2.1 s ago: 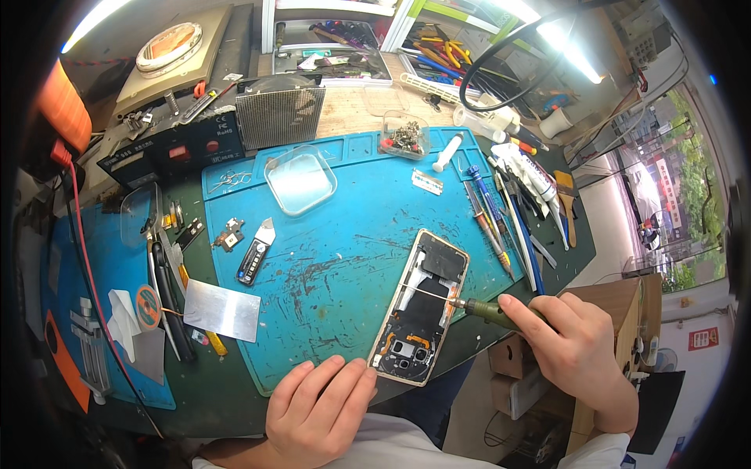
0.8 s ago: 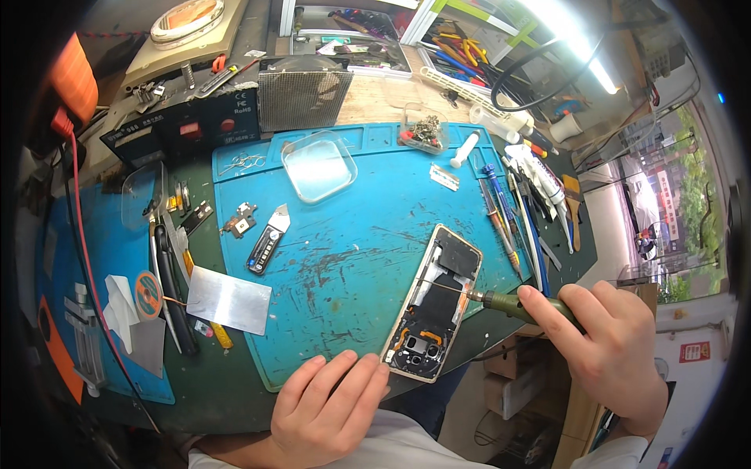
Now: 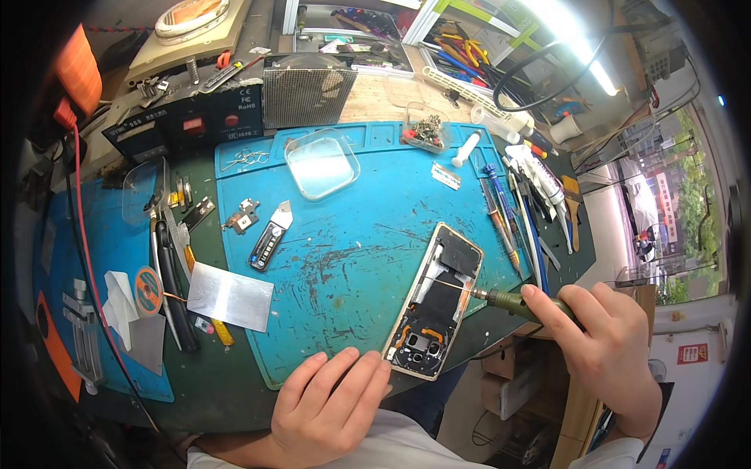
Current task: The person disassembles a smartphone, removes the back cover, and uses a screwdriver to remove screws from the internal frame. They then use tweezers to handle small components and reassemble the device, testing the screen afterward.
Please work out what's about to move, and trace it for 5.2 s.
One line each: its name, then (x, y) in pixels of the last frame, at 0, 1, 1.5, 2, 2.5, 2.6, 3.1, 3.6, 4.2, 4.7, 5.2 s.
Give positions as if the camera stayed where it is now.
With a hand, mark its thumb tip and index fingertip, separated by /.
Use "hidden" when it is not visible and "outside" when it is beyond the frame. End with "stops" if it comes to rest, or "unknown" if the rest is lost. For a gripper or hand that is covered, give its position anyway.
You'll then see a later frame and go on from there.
green rotary tool with thin metal rod: (510, 304) (502, 320) (495, 332) (487, 349) (481, 359) (480, 360) (477, 367) stops
right hand: (560, 331)/(530, 290) (548, 344)/(521, 308) (544, 352)/(513, 322) (538, 363)/(504, 338) (533, 372)/(498, 349) (531, 374)/(496, 351) (524, 374)/(491, 358) (519, 374)/(490, 358) (512, 371)/(484, 355) stops

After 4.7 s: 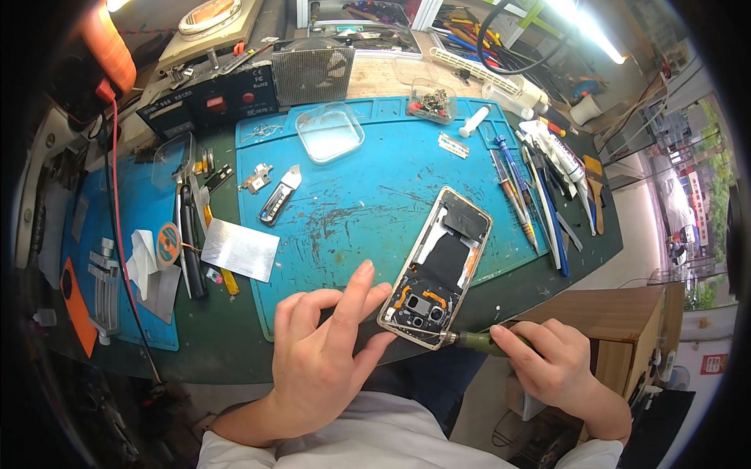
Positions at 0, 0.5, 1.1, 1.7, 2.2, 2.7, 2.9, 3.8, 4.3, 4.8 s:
opened smartphone with gold frame: (435, 267) (435, 267) (435, 267) (435, 267) (431, 273) (418, 290) stops
green rotary tool with thin metal rod: (481, 342) (482, 343) (477, 370) (525, 338) (548, 330) (463, 292) (459, 290) (456, 305) (455, 316) (456, 328)
left hand: (377, 337)/(367, 264) (380, 339)/(383, 297) (357, 359)/(372, 353) (391, 389)/(361, 360) (390, 339)/(396, 239) (357, 349)/(318, 258) (362, 351)/(318, 257) (362, 351)/(315, 254) stops
right hand: (520, 354)/(493, 331) (519, 354)/(495, 332) (517, 375)/(490, 360) (549, 355)/(537, 324) (563, 348)/(564, 317) (517, 310)/(483, 276) (514, 308)/(475, 274) (509, 321)/(470, 290) (506, 329)/(469, 302) (508, 343)/(471, 317)

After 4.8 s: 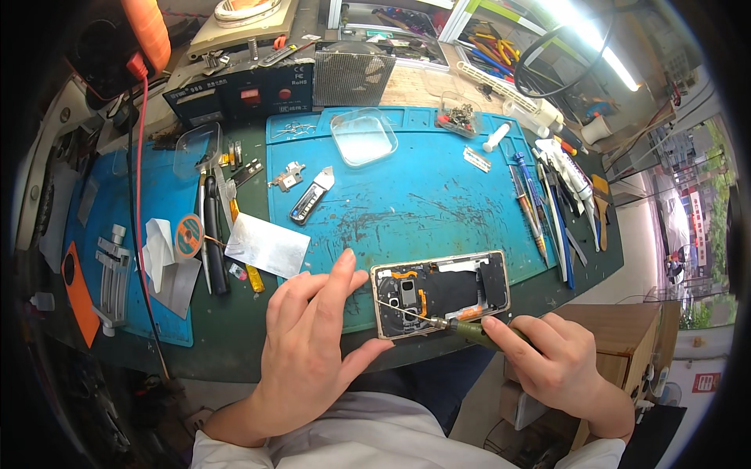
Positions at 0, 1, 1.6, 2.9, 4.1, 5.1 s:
green rotary tool with thin metal rod: (472, 333) (469, 319) (474, 351) (499, 352) (469, 333) (471, 357)
right hand: (518, 349)/(488, 322) (512, 341)/(484, 308) (519, 367)/(493, 340) (539, 368)/(525, 345) (512, 353)/(494, 327) (516, 374)/(489, 349)

